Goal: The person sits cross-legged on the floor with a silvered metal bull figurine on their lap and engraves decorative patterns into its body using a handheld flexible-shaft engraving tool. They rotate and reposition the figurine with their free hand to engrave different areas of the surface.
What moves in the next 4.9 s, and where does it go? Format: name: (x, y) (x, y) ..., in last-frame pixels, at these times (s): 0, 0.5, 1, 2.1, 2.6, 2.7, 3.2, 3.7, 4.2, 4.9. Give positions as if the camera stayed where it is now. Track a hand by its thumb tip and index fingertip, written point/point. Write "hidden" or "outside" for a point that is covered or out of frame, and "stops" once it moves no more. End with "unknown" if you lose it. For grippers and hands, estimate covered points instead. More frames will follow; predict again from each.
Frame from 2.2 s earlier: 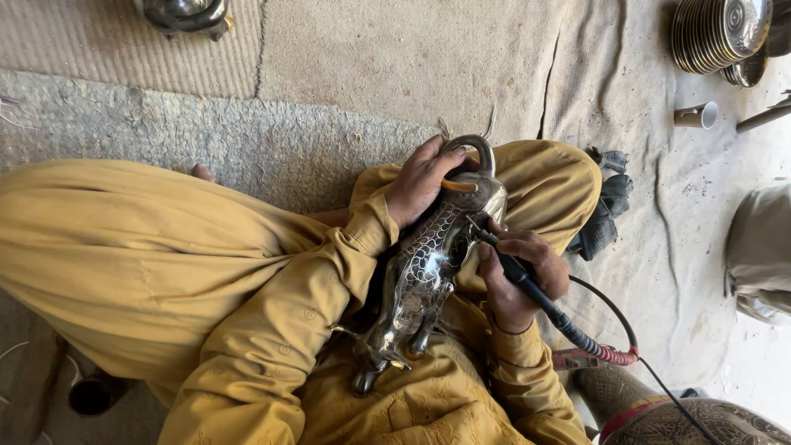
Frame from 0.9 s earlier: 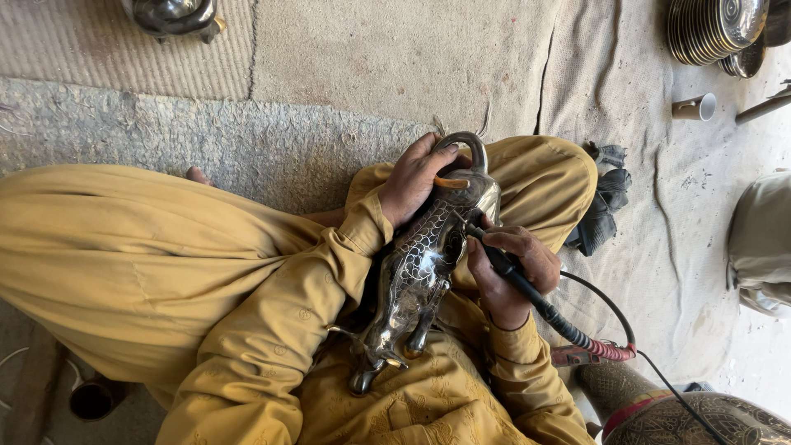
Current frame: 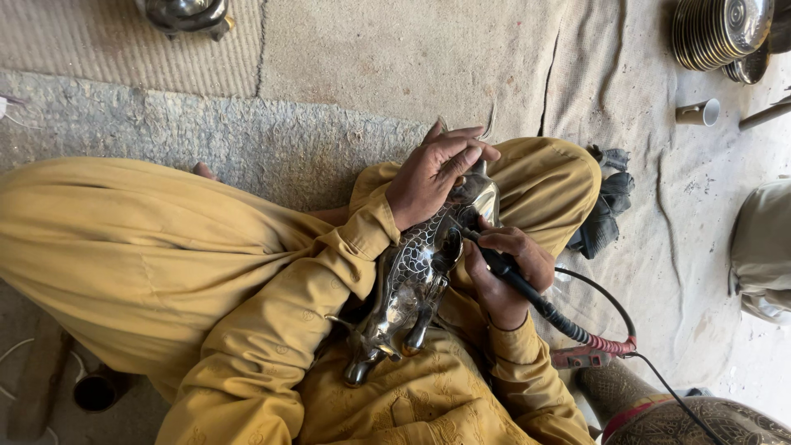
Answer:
left hand: (479, 149)/(494, 160) (462, 145)/(483, 173) (463, 146)/(482, 175) (463, 145)/(481, 178) (461, 145)/(478, 178) stops
right hand: (466, 240)/(484, 241) (465, 238)/(482, 238) (462, 236)/(481, 235) (460, 244)/(479, 241) (464, 247)/(481, 248) (461, 249)/(478, 249) (458, 248)/(476, 246) (461, 254)/(475, 253) (455, 253)/(472, 251) (454, 258)/(470, 255)

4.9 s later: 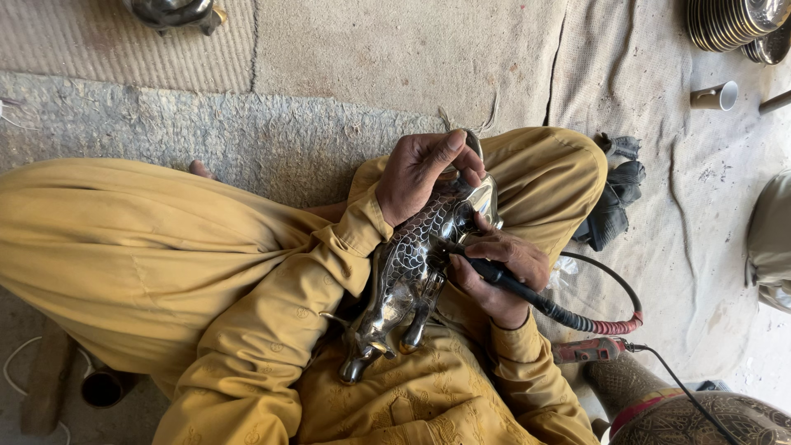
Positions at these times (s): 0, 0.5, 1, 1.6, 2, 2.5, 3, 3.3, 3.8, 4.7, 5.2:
left hand: (456, 138)/(475, 169) (454, 137)/(474, 170) (453, 137)/(472, 170) (439, 123)/(451, 178) (435, 124)/(449, 179) (431, 121)/(440, 175) (429, 120)/(436, 174) stops
right hand: (455, 253)/(472, 251) (459, 257)/(477, 255) (459, 260)/(473, 256) (455, 264)/(470, 264) (456, 262)/(470, 263) (461, 263)/(473, 264) (457, 263)/(470, 263) (459, 265)/(472, 267) (458, 265)/(472, 266) (463, 260)/(477, 264) (459, 256)/(473, 257)

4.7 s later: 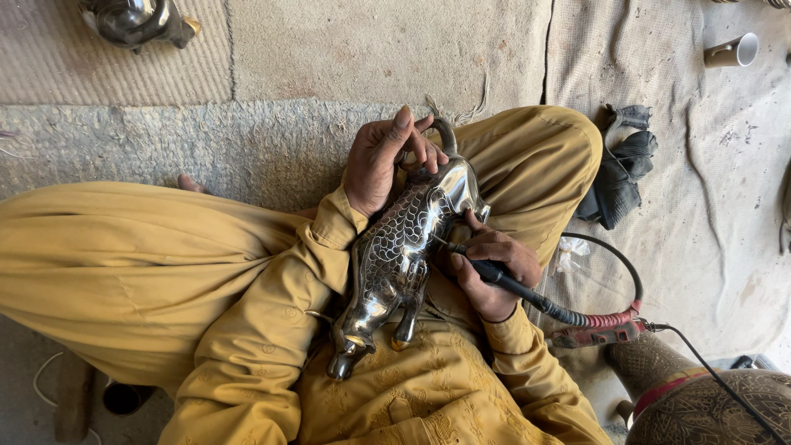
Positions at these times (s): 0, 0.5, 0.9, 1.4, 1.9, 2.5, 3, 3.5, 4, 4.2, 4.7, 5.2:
black flexible-shaft engraving tool: (489, 272) (491, 268) (492, 271) (491, 265) (494, 266) (491, 261) (490, 262) (498, 257) (491, 253) stops
left hand: (405, 111)/(419, 164) (405, 111)/(420, 164) (405, 111)/(420, 164) (406, 112)/(423, 165) (408, 113)/(426, 165) (411, 114)/(427, 167) (414, 113)/(431, 167) (418, 116)/(436, 168) stops
right hand: (460, 251)/(475, 254) (456, 247)/(470, 248) (464, 249)/(477, 250) (457, 243)/(470, 242) (464, 242)/(478, 244) (455, 238)/(470, 238) (454, 239)/(468, 238) (463, 228)/(478, 234) (456, 228)/(472, 228) stops

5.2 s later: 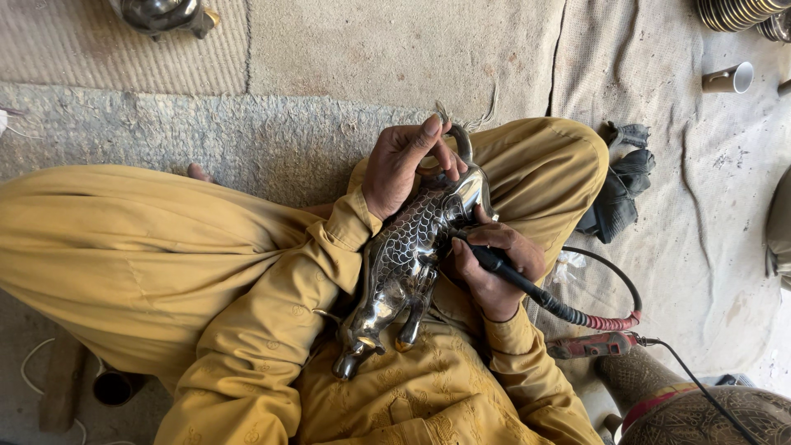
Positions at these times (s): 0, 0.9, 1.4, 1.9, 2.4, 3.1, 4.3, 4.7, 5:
silver metal bull figurine: (410, 244) (412, 244) (411, 243) (411, 243) (410, 242) (411, 244) (413, 215) stops
black flexible-shaft engraving tool: (492, 262) (501, 261) (501, 251) (500, 250) (496, 254) (494, 254) (528, 291) (499, 275) (498, 272)
left hand: (433, 122)/(443, 174) (435, 124)/(448, 173) (437, 123)/(453, 172) (438, 123)/(452, 173) (437, 123)/(454, 171) (437, 124)/(451, 174) (416, 101)/(434, 61) (384, 117)/(361, 72) (381, 119)/(369, 63)
right hand: (460, 236)/(475, 237) (467, 236)/(482, 237) (470, 221)/(486, 223) (471, 219)/(485, 224) (464, 224)/(480, 227) (463, 227)/(479, 228) (496, 261)/(519, 263) (468, 249)/(483, 251) (461, 248)/(479, 250)

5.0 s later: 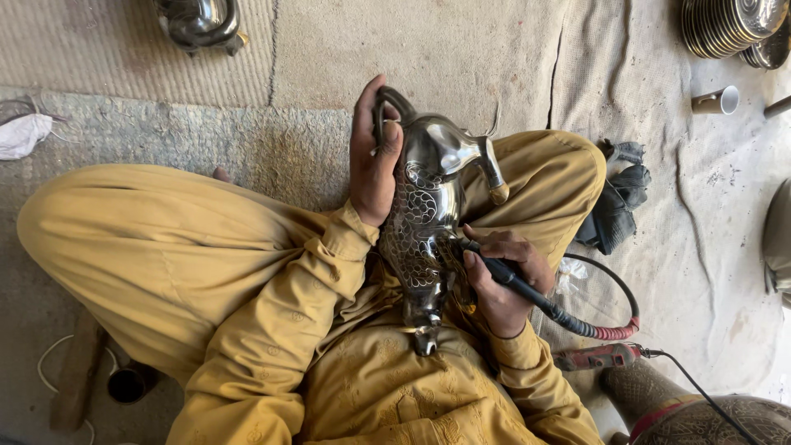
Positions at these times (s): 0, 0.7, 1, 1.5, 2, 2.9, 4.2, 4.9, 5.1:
black flexible-shaft engraving tool: (503, 273) (504, 260) (497, 259) (500, 248) (499, 247) (504, 248) (500, 233) stops
left hand: (394, 128)/(383, 79) (402, 118)/(395, 80) (401, 119)/(394, 80) (402, 116)/(395, 79) (402, 118)/(394, 78) (403, 120)/(395, 80) stops
right hand: (468, 250)/(485, 252) (475, 233)/(489, 238) (462, 233)/(478, 235) (468, 226)/(482, 228) (469, 224)/(481, 228) (474, 221)/(489, 226) (467, 210)/(482, 212) (472, 208)/(486, 210) (474, 207)/(488, 211)

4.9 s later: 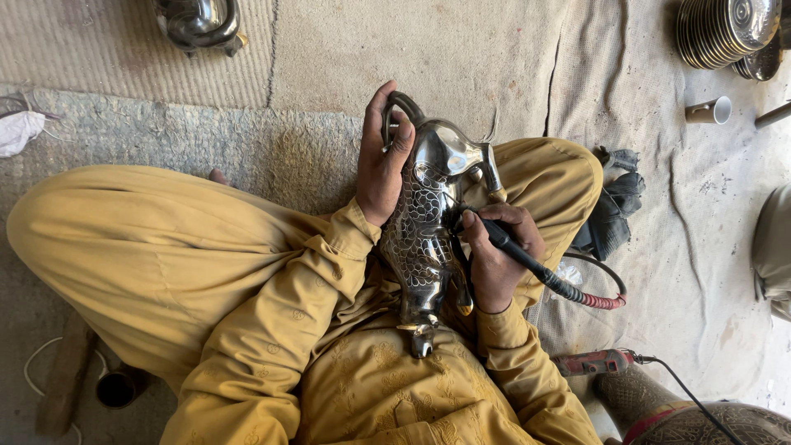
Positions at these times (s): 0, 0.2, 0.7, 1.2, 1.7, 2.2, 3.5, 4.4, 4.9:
black flexible-shaft engraving tool: (499, 239) (501, 238) (502, 262) (488, 276) (491, 271) (496, 273) (495, 275) (499, 275) (499, 270)
left hand: (408, 127)/(395, 84) (407, 126)/(396, 83) (417, 125)/(399, 78) (431, 133)/(406, 82) (428, 131)/(405, 83) (428, 129)/(404, 81) (417, 126)/(398, 80) stops
right hand: (470, 213)/(483, 215) (472, 212)/(485, 216) (468, 239)/(483, 243) (450, 249)/(466, 251) (459, 246)/(474, 249) (461, 249)/(477, 252) (458, 249)/(476, 252) (468, 247)/(481, 253) (468, 241)/(483, 249)

